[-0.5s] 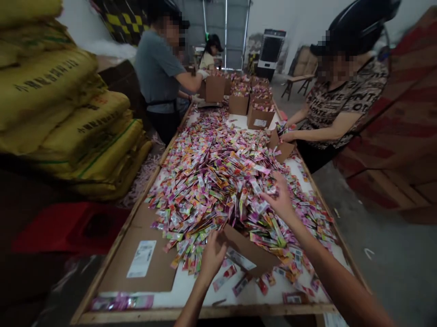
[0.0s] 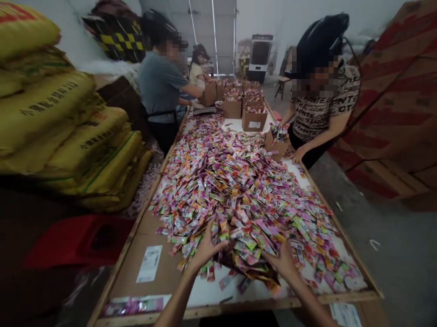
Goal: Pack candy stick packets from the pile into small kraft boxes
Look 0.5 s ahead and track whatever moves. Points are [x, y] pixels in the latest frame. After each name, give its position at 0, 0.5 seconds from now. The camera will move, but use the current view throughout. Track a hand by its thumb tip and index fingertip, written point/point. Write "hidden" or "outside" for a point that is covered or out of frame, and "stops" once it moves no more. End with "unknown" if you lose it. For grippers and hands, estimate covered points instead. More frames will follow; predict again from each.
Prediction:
bunch of colorful candy stick packets: [244, 243] [238, 176]
left hand: [227, 241]/[222, 224] [226, 186]/[214, 176]
right hand: [265, 251]/[271, 238] [252, 194]/[262, 176]

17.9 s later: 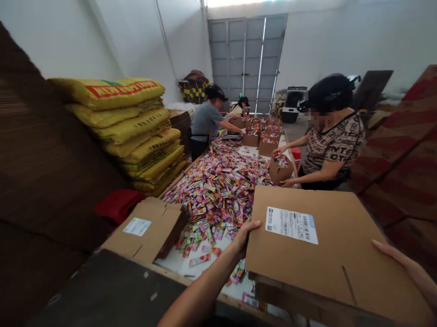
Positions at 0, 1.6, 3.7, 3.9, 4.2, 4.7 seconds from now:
stack of flattened kraft boxes: [324, 250] [284, 248] stops
small kraft box with white label: hidden [146, 207] [197, 248] [195, 249] [202, 251] [200, 256]
left hand: [260, 221]/[266, 216] [123, 197]/[118, 199] unknown

